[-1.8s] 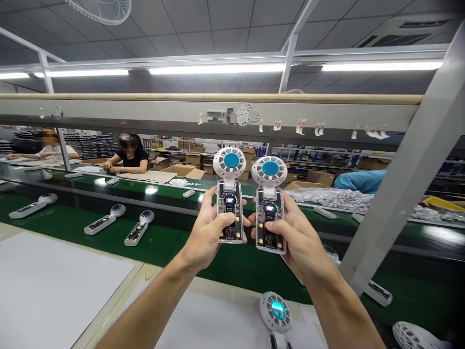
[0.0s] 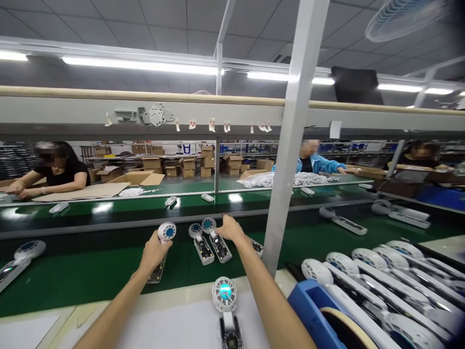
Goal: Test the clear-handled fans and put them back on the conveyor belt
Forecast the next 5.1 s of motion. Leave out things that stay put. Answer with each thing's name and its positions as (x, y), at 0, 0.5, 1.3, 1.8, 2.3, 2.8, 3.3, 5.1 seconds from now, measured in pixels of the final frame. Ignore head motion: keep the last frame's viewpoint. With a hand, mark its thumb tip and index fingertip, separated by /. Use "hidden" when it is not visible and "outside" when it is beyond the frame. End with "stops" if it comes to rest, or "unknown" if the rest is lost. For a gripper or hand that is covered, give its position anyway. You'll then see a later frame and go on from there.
white clear-handled fan: (161, 250) outside stops
white clear-handled fan: (217, 240) (24, 263) stops
white clear-handled fan: (201, 244) (191, 248) (136, 209) (121, 209) (122, 211) (106, 215) (86, 220) (44, 265)
white clear-handled fan: (254, 246) (235, 247) hidden (145, 211) (102, 223) hidden hidden (209, 208)
left hand: (171, 239)/(168, 233) (190, 239)/(184, 240) (170, 204)/(164, 195) (164, 217)/(153, 186) (168, 224)/(158, 187) (169, 227)/(159, 189) (167, 222)/(160, 191) (131, 222)/(125, 214)
right hand: (216, 227)/(220, 220) (227, 238)/(230, 235) (214, 203)/(214, 195) (196, 213)/(202, 183) (192, 217)/(195, 184) (195, 216)/(200, 182) (196, 217)/(199, 184) (200, 210)/(202, 200)

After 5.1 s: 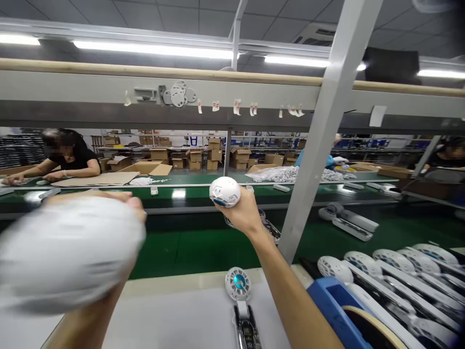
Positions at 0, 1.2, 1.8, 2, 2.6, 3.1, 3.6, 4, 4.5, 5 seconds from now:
white clear-handled fan: (73, 247) (173, 244) (167, 242) (163, 242) (136, 241) stops
white clear-handled fan: (228, 199) (210, 239) (189, 242) stops
white clear-handled fan: (269, 228) (269, 228) (231, 229) (228, 229) (202, 213) (177, 203) (179, 190) hidden hidden hidden
left hand: (149, 209)/(143, 201) (173, 227)/(173, 210) (173, 245)/(173, 230) (172, 243)/(171, 230) (195, 217)/(194, 222) (183, 207)/(181, 205) (191, 210)/(188, 195) (192, 212)/(189, 194) (187, 210)/(185, 194) (184, 212)/(181, 194)
right hand: (215, 201)/(217, 191) (215, 233)/(214, 222) (227, 234)/(230, 230) (224, 236)/(228, 233) (204, 215)/(203, 223) (214, 211)/(215, 208) (219, 213)/(222, 210) (224, 219)/(227, 215) (223, 220)/(226, 216) (220, 225)/(223, 219)

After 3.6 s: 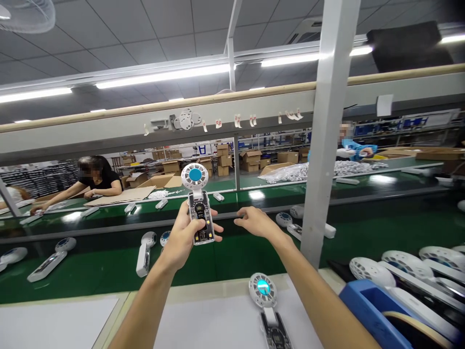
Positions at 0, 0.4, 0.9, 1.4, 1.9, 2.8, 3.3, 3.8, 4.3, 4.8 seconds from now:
white clear-handled fan: hidden hidden hidden hidden hidden hidden hidden hidden (83, 247) (169, 235)
white clear-handled fan: (299, 213) (299, 213) (299, 213) (299, 213) (299, 213) (299, 213) (299, 213) (228, 232) (217, 235) (203, 239)
left hand: (208, 218)/(203, 204) (209, 220)/(204, 204) (204, 218)/(200, 204) (202, 220)/(197, 204) (197, 215)/(190, 201) (197, 217)/(190, 200) (198, 217)/(191, 200) (179, 205)/(177, 208) (125, 210)/(114, 221) (207, 225)/(202, 226)
right hand: (235, 220)/(237, 216) (241, 225)/(244, 221) (240, 226)/(243, 222) (238, 231)/(240, 225) (237, 234)/(239, 227) (236, 239)/(237, 233) (235, 242)/(235, 235) (240, 244)/(241, 236) (227, 252)/(228, 244) (214, 255)/(210, 241)

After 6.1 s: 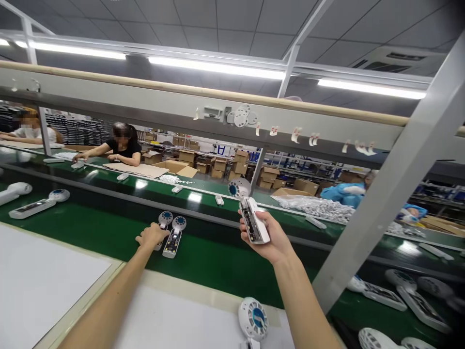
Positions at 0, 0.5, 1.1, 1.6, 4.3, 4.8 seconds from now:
white clear-handled fan: (163, 228) (175, 197) (214, 202) (215, 203) (175, 203) hidden
white clear-handled fan: (248, 212) (253, 215) (258, 215) (258, 217) hidden (298, 265)
left hand: (167, 229)/(157, 229) (181, 196)/(179, 197) (224, 221)/(213, 186) (225, 221)/(214, 188) (195, 201)/(189, 199) (208, 221)/(204, 202)
right hand: (253, 213)/(241, 212) (251, 216)/(247, 210) (253, 229)/(252, 195) (253, 230)/(252, 194) unknown

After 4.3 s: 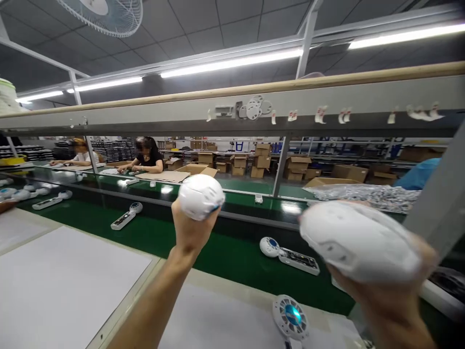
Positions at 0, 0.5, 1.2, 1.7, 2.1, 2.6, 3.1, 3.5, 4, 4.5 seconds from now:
white clear-handled fan: (199, 201) (252, 236) (241, 247) (200, 236) (199, 236) (198, 236) (220, 261) stops
white clear-handled fan: hidden hidden (311, 268) (264, 260) stops
white clear-handled fan: (289, 255) (289, 255) (289, 255) (237, 242) (240, 222) hidden hidden hidden hidden hidden
white clear-handled fan: hidden (284, 247) (284, 247) (284, 247) (284, 247) (284, 247) (284, 249) (280, 250) (277, 254) hidden
left hand: (218, 199)/(212, 198) (233, 218)/(226, 201) (214, 210)/(215, 222) (202, 203)/(204, 215) unknown

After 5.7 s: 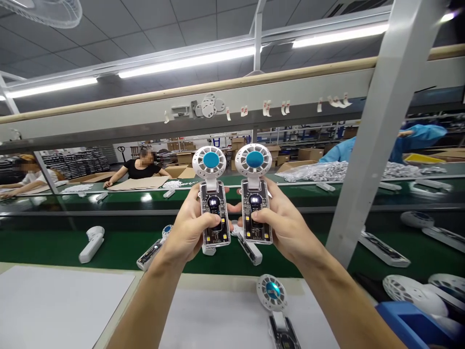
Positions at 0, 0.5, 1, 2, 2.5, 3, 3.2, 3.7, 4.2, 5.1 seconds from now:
white clear-handled fan: (255, 194) (256, 195) (259, 196) (263, 208) (267, 205) (270, 203) (244, 208) (253, 245) (204, 244) (204, 244)
white clear-handled fan: (212, 196) (212, 197) (210, 198) (209, 198) (192, 205) (192, 207) (208, 211) (215, 238) (200, 240) (200, 240)
left hand: (225, 215)/(218, 188) (223, 224)/(219, 189) (220, 216)/(218, 190) (223, 217)/(220, 190) (211, 198)/(204, 193) (209, 201)/(200, 198) (214, 209)/(204, 195) (219, 225)/(210, 209) (180, 227)/(176, 219) (118, 233)/(111, 230)
right hand: (248, 212)/(247, 174) (254, 220)/(249, 175) (253, 215)/(250, 176) (253, 197)/(246, 191) unknown

